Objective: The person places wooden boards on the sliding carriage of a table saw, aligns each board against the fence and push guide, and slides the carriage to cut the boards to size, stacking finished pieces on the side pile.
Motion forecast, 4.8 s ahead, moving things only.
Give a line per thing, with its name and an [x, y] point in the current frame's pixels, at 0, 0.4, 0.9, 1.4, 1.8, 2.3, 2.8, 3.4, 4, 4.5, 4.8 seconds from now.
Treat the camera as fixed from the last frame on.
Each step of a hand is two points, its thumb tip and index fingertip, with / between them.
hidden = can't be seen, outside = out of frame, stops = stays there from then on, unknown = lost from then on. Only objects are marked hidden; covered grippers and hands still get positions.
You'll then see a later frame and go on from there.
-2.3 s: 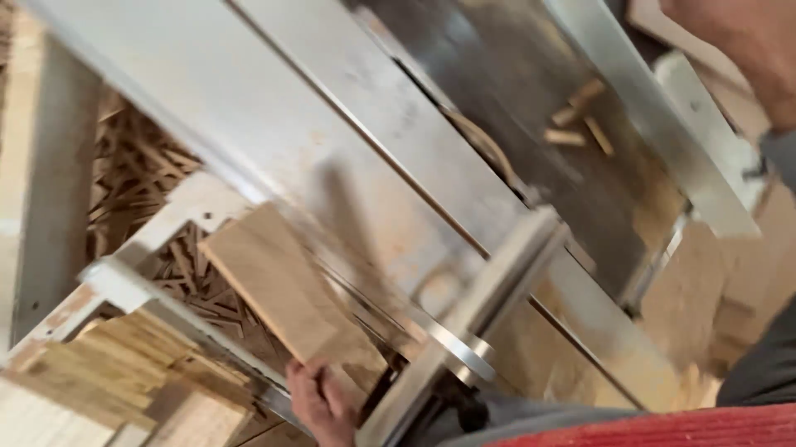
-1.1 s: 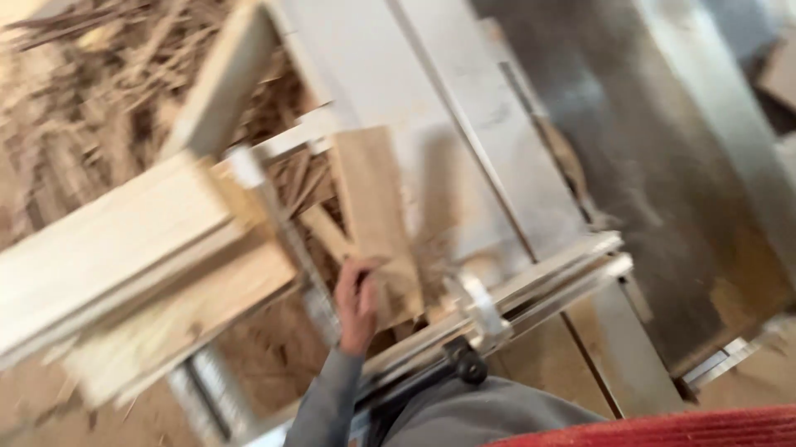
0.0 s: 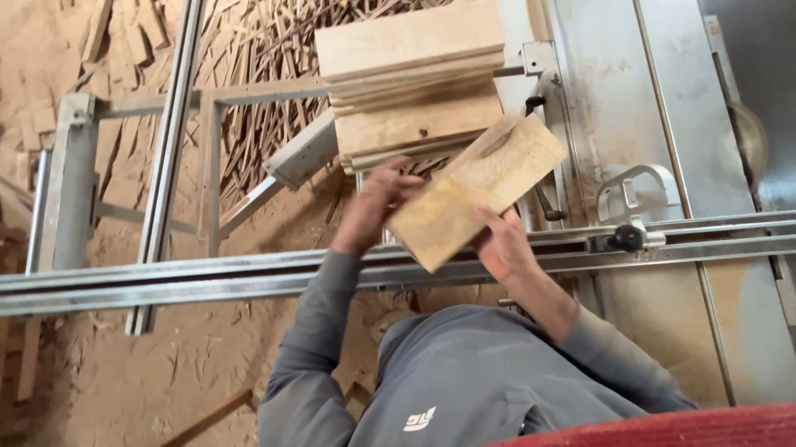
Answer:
plain brown wooden board: [479, 151] [428, 155] hidden hidden hidden hidden hidden hidden hidden hidden hidden
yellowish wooden board: [479, 192] [429, 119] stops
pair of orange-stained boards: hidden hidden outside outside outside outside outside [758, 383] [751, 358] [792, 308] [764, 266]
left hand: [389, 176]/[401, 162] [345, 159]/[325, 133] [463, 254]/[464, 217] [555, 306]/[578, 286] [587, 326]/[607, 313] [613, 346]/[633, 338] [643, 382]/[660, 368] outside/[795, 377] [762, 412]/[785, 334] [791, 290]/[791, 274] [636, 242]/[616, 224]
right hand: [481, 203]/[483, 184] [443, 162]/[447, 161] [544, 314]/[577, 297] outside outside outside outside outside/[656, 438] [600, 398]/[632, 391] [737, 425]/[736, 380] [742, 380]/[743, 340]

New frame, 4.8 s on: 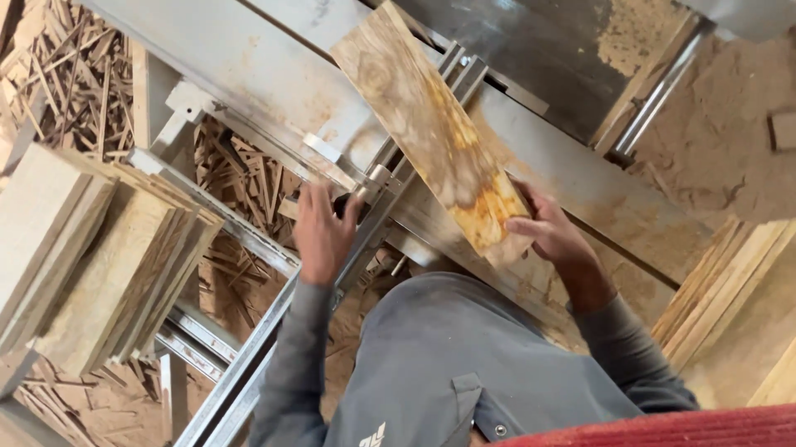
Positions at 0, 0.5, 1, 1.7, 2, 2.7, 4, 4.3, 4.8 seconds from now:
pair of orange-stained boards: [433, 137] [473, 138] [448, 134] [399, 95] [395, 112] [390, 124] [385, 112] [398, 118] [382, 106]
left hand: [361, 194]/[338, 193] [322, 250]/[305, 266] [248, 177]/[255, 181] [368, 145]/[366, 110] [364, 163]/[365, 127] [330, 191]/[330, 167] [339, 147]/[341, 123] [380, 152]/[381, 116] [386, 130]/[377, 124]
right hand: [508, 226]/[497, 183] [535, 204]/[530, 160] [518, 146]/[502, 111] [429, 39]/[440, 23] [429, 60]/[437, 41] [435, 94]/[451, 79] [427, 74]/[440, 34] [449, 97]/[455, 83] [372, 166]/[377, 164]

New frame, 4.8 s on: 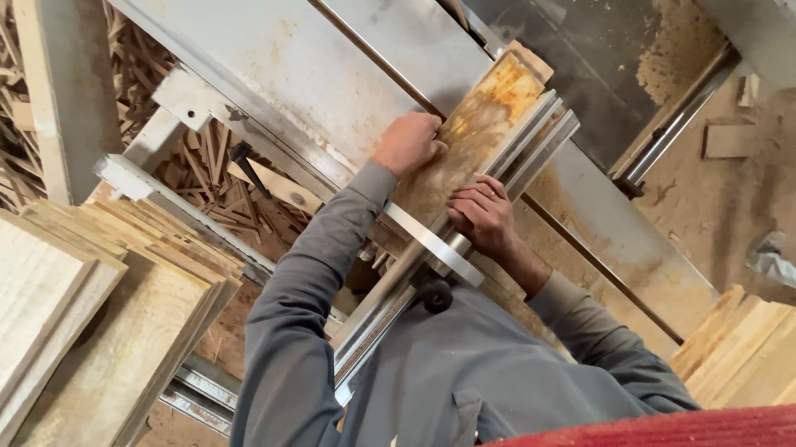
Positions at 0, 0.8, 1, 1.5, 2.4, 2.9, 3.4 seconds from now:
pair of orange-stained boards: [470, 139] [475, 144] [471, 145] [469, 138] [500, 170] [576, 164] [568, 152]
sliding saw carriage with fence: [454, 242] [459, 250] [458, 252] [465, 253] [517, 288] [537, 314] [537, 314]
left hand: [445, 147]/[433, 137] [443, 150]/[431, 139] [442, 146]/[432, 134] [438, 139]/[433, 121] [477, 168]/[475, 149] [541, 183]/[543, 160] [535, 165]/[543, 141]
right hand: [450, 207]/[454, 205] [452, 205]/[455, 207] [452, 204]/[454, 205] [449, 209]/[459, 211] [491, 234]/[500, 236] [581, 203]/[615, 174] [582, 162]/[588, 138]

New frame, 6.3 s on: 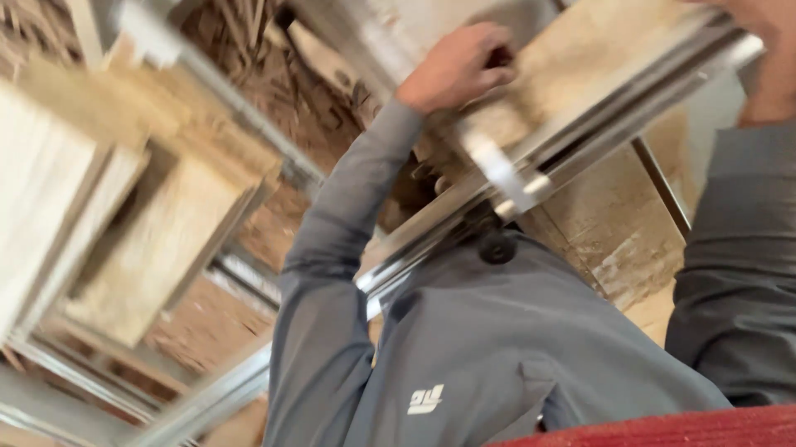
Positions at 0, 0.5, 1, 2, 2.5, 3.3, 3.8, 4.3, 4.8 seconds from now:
pair of orange-stained boards: [585, 68] [616, 31] [614, 20] [656, 51] [642, 63] [654, 88] [692, 149] outside outside
sliding saw carriage with fence: [529, 186] [529, 186] [529, 186] [531, 187] [521, 172] [527, 172] [547, 207] [598, 172] [617, 178]
left hand: [512, 73]/[504, 56] [530, 74]/[527, 50] [537, 68]/[536, 36] [505, 68]/[497, 32] [497, 50]/[491, 11] [518, 59]/[510, 12] [578, 104]/[568, 64] [638, 103]/[654, 63] [249, 287]/[209, 292]

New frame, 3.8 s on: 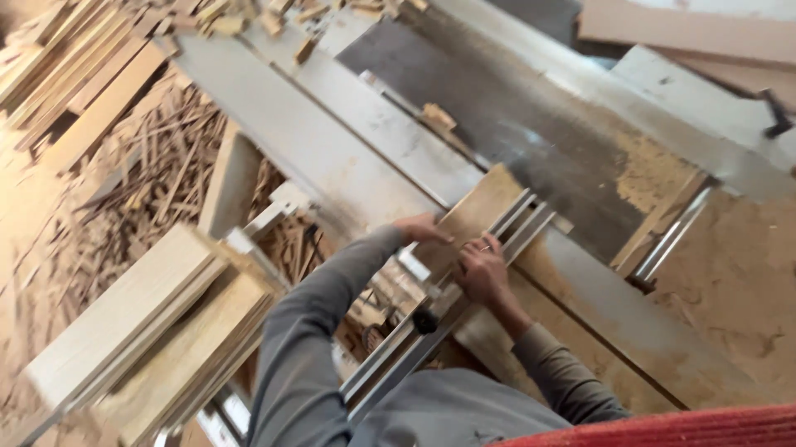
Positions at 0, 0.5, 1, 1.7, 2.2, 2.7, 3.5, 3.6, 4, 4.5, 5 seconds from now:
pair of orange-stained boards: [470, 221] [438, 184] [182, 372] [200, 346] [240, 334] stops
pair of pale yellow-grey boards: hidden hidden hidden hidden outside outside outside outside [658, 366] [464, 239] [353, 179]
sliding saw carriage with fence: [445, 296] [477, 280] [482, 279] [485, 296] stops
curved metal flip stop: [414, 267] [414, 267] [414, 267] [414, 267] [414, 267] [414, 267] [414, 267] [414, 267] [414, 267] [425, 266] [435, 265]
left hand: [458, 246]/[454, 233] [426, 199]/[424, 185] [231, 372]/[207, 342] [241, 344]/[220, 320] [328, 385]/[301, 371] [379, 417]/[371, 392] [433, 432]/[433, 411] [444, 433]/[445, 414] [510, 416]/[518, 366] [452, 272]/[448, 233] [348, 239]/[317, 194]
right hand: [454, 261]/[460, 260] [491, 249]/[492, 254] [505, 258]/[504, 257] [500, 411]/[499, 406] outside outside outside outside outside/[679, 443] [499, 364]/[515, 320] [437, 295]/[443, 249]

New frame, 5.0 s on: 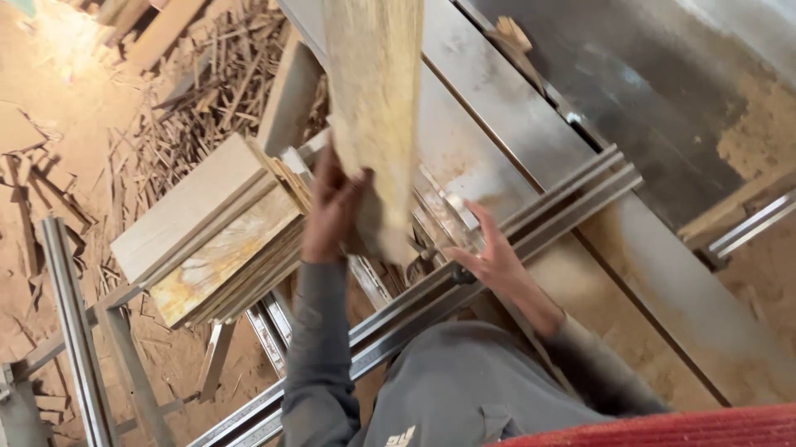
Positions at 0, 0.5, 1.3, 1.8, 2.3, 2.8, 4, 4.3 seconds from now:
pair of pale yellow-grey boards: [376, 112] [479, 187] [540, 191] [526, 186] [535, 188] [538, 189] [536, 181] [533, 183]
sliding saw carriage with fence: [485, 255] [485, 255] [485, 255] [485, 255] [485, 255] [485, 255] [505, 258] [501, 257]
curved metal flip stop: [460, 217] [509, 278] [490, 241] [477, 235] stops
left hand: [368, 177]/[343, 124] [461, 198]/[462, 164] [518, 185]/[524, 170] [466, 258]/[474, 213] [475, 258]/[484, 216] [477, 257]/[486, 218] [521, 198]/[517, 188] [511, 196]/[509, 187]
right hand: [455, 248]/[472, 202] [527, 338]/[533, 302] [512, 281]/[515, 248] [608, 144]/[623, 122] [611, 151]/[614, 140] [609, 161]/[615, 143] [510, 227]/[515, 229] [505, 225]/[511, 231]

